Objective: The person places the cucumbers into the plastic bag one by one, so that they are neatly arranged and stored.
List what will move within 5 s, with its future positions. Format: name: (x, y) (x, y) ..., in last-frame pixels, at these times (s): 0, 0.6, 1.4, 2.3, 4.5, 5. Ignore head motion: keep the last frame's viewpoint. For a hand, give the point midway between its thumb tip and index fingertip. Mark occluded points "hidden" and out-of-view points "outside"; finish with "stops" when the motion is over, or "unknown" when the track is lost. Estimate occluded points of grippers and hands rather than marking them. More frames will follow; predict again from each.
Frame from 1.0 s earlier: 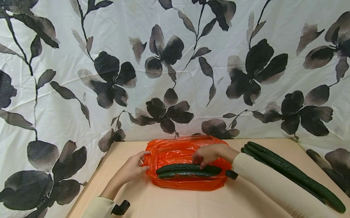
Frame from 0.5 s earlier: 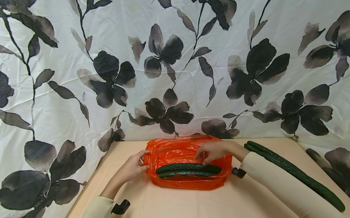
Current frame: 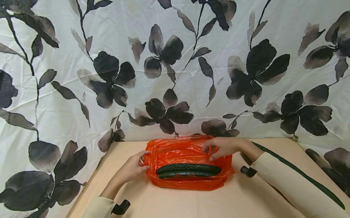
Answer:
right hand: (206, 158) (221, 155) (244, 151) (267, 154) unknown

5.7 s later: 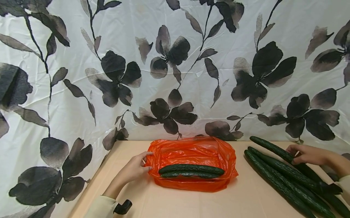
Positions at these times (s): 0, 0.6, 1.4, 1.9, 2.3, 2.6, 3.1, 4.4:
long dark green cucumber: (288, 157) (282, 154) (266, 148) (255, 144) (247, 143) (240, 143) (230, 145) (205, 144)
right hand: (290, 159) (280, 154) (265, 150) (255, 146) (247, 145) (242, 145) (232, 148) (208, 146)

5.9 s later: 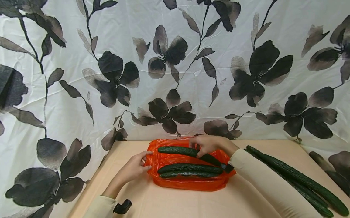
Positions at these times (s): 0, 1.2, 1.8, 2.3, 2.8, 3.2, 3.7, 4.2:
long dark green cucumber: (191, 152) (191, 159) stops
right hand: (192, 155) (191, 161) (191, 162) (198, 160) (204, 158) (211, 155) (227, 153) (242, 154)

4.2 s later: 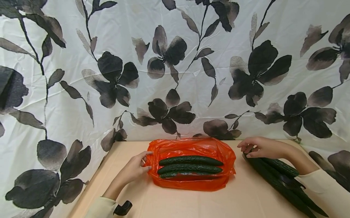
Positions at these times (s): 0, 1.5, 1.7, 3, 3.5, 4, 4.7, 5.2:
curved dark green cucumber: (300, 175) (300, 175) (300, 175) (296, 172) (289, 165) (277, 158) (262, 151) (252, 148)
right hand: (242, 153) (281, 163) (282, 165) (283, 168) (275, 162) (263, 154) (251, 150) (242, 147)

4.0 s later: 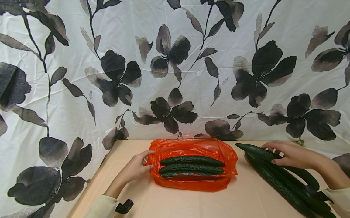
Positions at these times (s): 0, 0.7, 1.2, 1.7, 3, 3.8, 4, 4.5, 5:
curved dark green cucumber: (281, 159) (265, 152) (255, 149) (242, 144) (212, 138) (199, 139) (196, 141) (194, 143) (195, 147)
right hand: (265, 156) (253, 151) (244, 148) (233, 144) (205, 138) (193, 139) (190, 141) (188, 144) (187, 148)

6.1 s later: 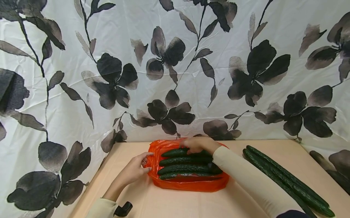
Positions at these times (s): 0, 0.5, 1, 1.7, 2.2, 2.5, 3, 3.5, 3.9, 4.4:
right hand: (182, 153) (188, 152) (193, 150) (210, 147) (226, 151) (235, 152) (248, 155) (259, 156) (268, 160) (273, 163)

